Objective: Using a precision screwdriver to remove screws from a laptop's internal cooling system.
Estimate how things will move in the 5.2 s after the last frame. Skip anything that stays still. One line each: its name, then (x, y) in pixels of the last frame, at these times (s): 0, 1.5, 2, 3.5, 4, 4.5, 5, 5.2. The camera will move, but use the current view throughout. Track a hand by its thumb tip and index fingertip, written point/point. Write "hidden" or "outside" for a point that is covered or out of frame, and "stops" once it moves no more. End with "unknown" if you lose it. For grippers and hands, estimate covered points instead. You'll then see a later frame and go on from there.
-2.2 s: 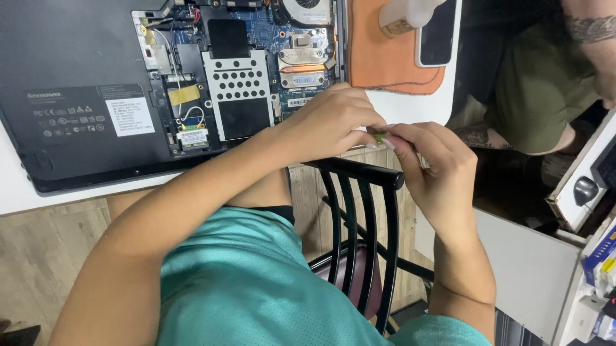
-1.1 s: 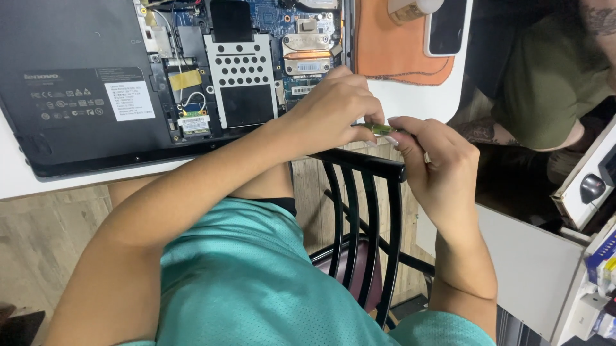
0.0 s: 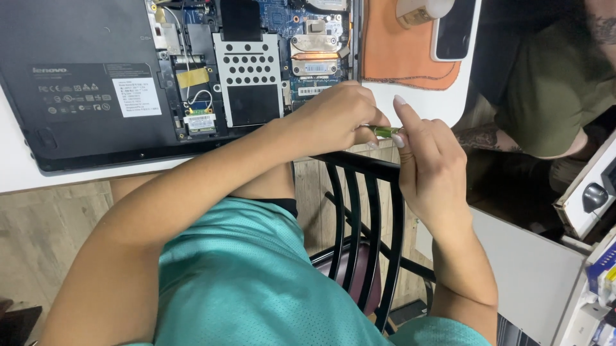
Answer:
left hand: (385, 149)/(380, 128) (374, 140)/(378, 124) (379, 134)/(385, 125) (409, 121)/(401, 131) (405, 125)/(405, 135) (407, 124)/(405, 134) (408, 125)/(418, 127) (408, 122)/(412, 126)
right hand: (401, 134)/(398, 103) (389, 125)/(390, 89) (394, 121)/(399, 80) (379, 128)/(385, 130) (389, 140)/(378, 135) (392, 142)/(383, 141) (384, 128)/(390, 131) (384, 129)/(385, 127)

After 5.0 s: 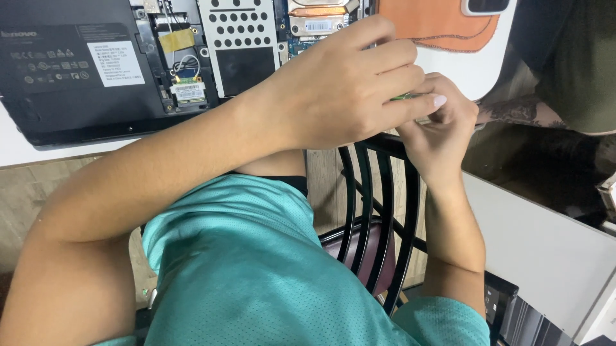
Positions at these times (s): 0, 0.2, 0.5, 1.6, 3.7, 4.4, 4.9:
green precision screwdriver: (404, 97) (408, 96) (407, 100) (436, 87) (464, 146) (420, 151) (416, 143)
left hand: (424, 89)/(437, 92) (423, 84)/(429, 91) (418, 86)/(411, 101) outside outside (332, 89)/(340, 98) (337, 84)/(332, 89)
right hand: (398, 95)/(405, 99) (398, 97)/(399, 94) (403, 104)/(400, 103) (434, 76)/(434, 75) (452, 139)/(445, 154) (400, 141)/(407, 135) (398, 130)/(407, 127)

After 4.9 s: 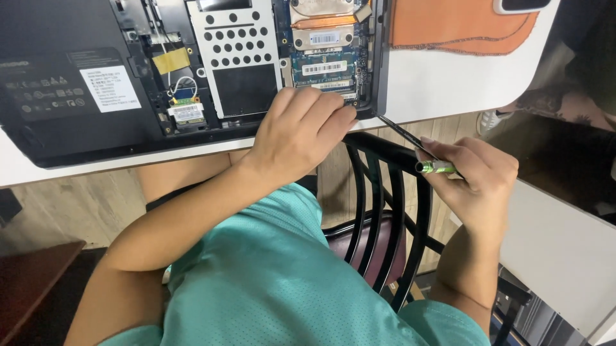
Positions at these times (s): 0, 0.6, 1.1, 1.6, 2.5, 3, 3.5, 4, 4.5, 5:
green precision screwdriver: (436, 167) (423, 175) (421, 181) (398, 208) outside outside outside (423, 113) (412, 118) (420, 118)
black metal tweezers: (412, 140) (403, 139) (400, 140) (366, 168) (104, 137) (108, 135) (106, 146) (112, 142) (113, 146) (116, 146)
curved dark gray magnet piece: hidden hidden hidden hidden outside outside outside (397, 132) stops
left hand: (351, 109)/(345, 114) (355, 115)/(347, 114) (354, 116)/(346, 114) (365, 181)/(352, 165) (90, 160)/(114, 141) (98, 155)/(113, 137) (95, 164)/(122, 144) (110, 151)/(138, 136) (109, 155)/(132, 141) (110, 156)/(133, 141)
right hand: (416, 151)/(427, 148) (415, 152)/(424, 152) (413, 151)/(428, 162) (373, 187)/(382, 181) outside outside outside (396, 134)/(431, 120) (386, 136)/(424, 116) (392, 134)/(428, 117)

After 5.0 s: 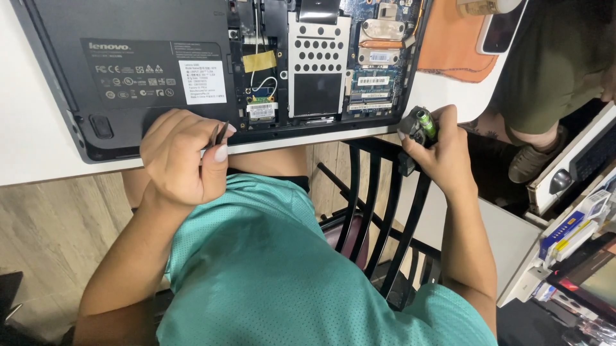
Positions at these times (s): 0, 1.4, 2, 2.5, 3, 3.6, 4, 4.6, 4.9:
green precision screwdriver: (427, 126) (474, 84) (464, 34) (487, 133) (459, 131) (453, 133) (448, 128) (446, 133) (447, 136)
black metal tweezers: (218, 138) (217, 139) (225, 127) (376, 152) (392, 171) (386, 166) (378, 166) stops
curved dark gray magnet piece: (413, 136) (447, 95) (449, 54) (462, 72) stops
left hand: (223, 147)/(225, 135) (220, 147)/(228, 134) (229, 138)/(228, 132) (364, 160)/(364, 148) (381, 171)/(379, 160) (369, 157)/(375, 151) (350, 147)/(356, 159) (340, 149)/(351, 161) (341, 149)/(351, 163)
right hand: (404, 138)/(432, 125) (446, 82)/(470, 80) (435, 51)/(470, 30) (494, 121)/(453, 121) (447, 124)/(435, 123) (431, 121)/(431, 118) (426, 123)/(431, 122) (422, 129)/(429, 123) (423, 134)/(424, 128)

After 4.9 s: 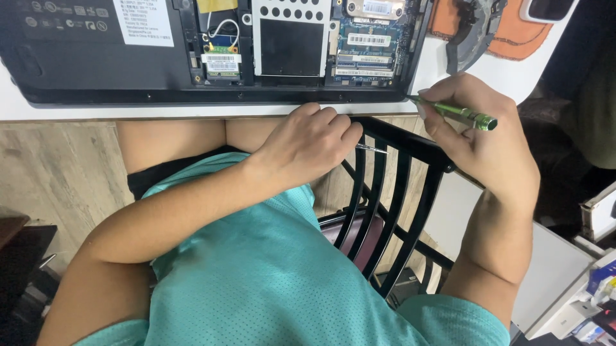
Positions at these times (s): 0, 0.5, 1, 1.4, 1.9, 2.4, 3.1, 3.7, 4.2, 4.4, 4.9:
green precision screwdriver: (456, 112) (501, 116) hidden hidden hidden hidden (498, 120) hidden hidden hidden (421, 100)
black metal tweezers: (366, 148) (472, 156) (512, 143) (523, 151) (519, 146) (510, 143) (506, 149) (511, 140) (505, 141) (502, 139) (454, 14)
left hand: (329, 124)/(339, 141) (465, 108)/(515, 102) (495, 100)/(492, 107) (474, 81)/(482, 94) (472, 62)/(469, 103) (489, 65)/(461, 106) (461, 91)/(485, 104) (471, 59)/(468, 99) (460, 63)/(466, 98) (454, 72)/(469, 92) (501, 63)/(469, 58)
right hand: (426, 109)/(427, 101) (446, 112)/(436, 114) (444, 105)/(459, 140) (460, 112)/(476, 129) (457, 107)/(469, 124) (459, 110)/(470, 127) (464, 118)/(462, 113) (465, 108)/(478, 128) (474, 111)/(484, 117) (483, 105)/(490, 103) (496, 38)/(527, 4)

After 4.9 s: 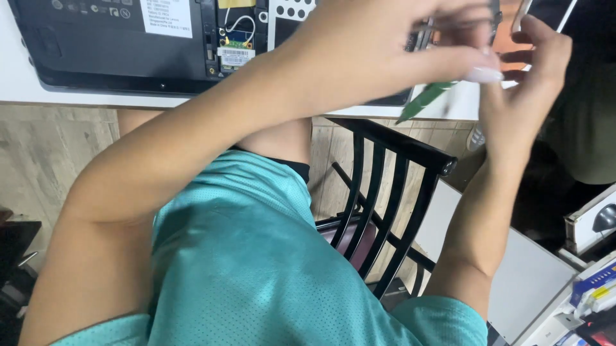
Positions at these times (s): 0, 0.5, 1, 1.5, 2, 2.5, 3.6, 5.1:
green precision screwdriver: (425, 98) (323, 108) (310, 103) (302, 103) (304, 102) (396, 89) (477, 100) hidden
black metal tweezers: (457, 23) (268, 38) (259, 29) (261, 30) (264, 29) (429, 27) (378, 94) (332, 61)
curved dark gray magnet piece: (493, 17) (471, 21) (412, 94) (395, 102) (446, 56) outside (476, 25) hidden
left hand: (498, 66)/(469, 62) (327, 61)/(324, 60) (315, 57)/(318, 53) (313, 58)/(315, 54) (315, 57)/(321, 55) (468, 45)/(440, 37) (339, 86)/(366, 77) (497, 92)/(464, 94)
right hand: (489, 52)/(518, 23) (463, 28)/(493, 19) (416, 115)/(448, 76) (411, 125)/(431, 94) (452, 79)/(478, 45) (461, 15)/outside (458, 97)/(450, 94) (441, 114)/(438, 121)

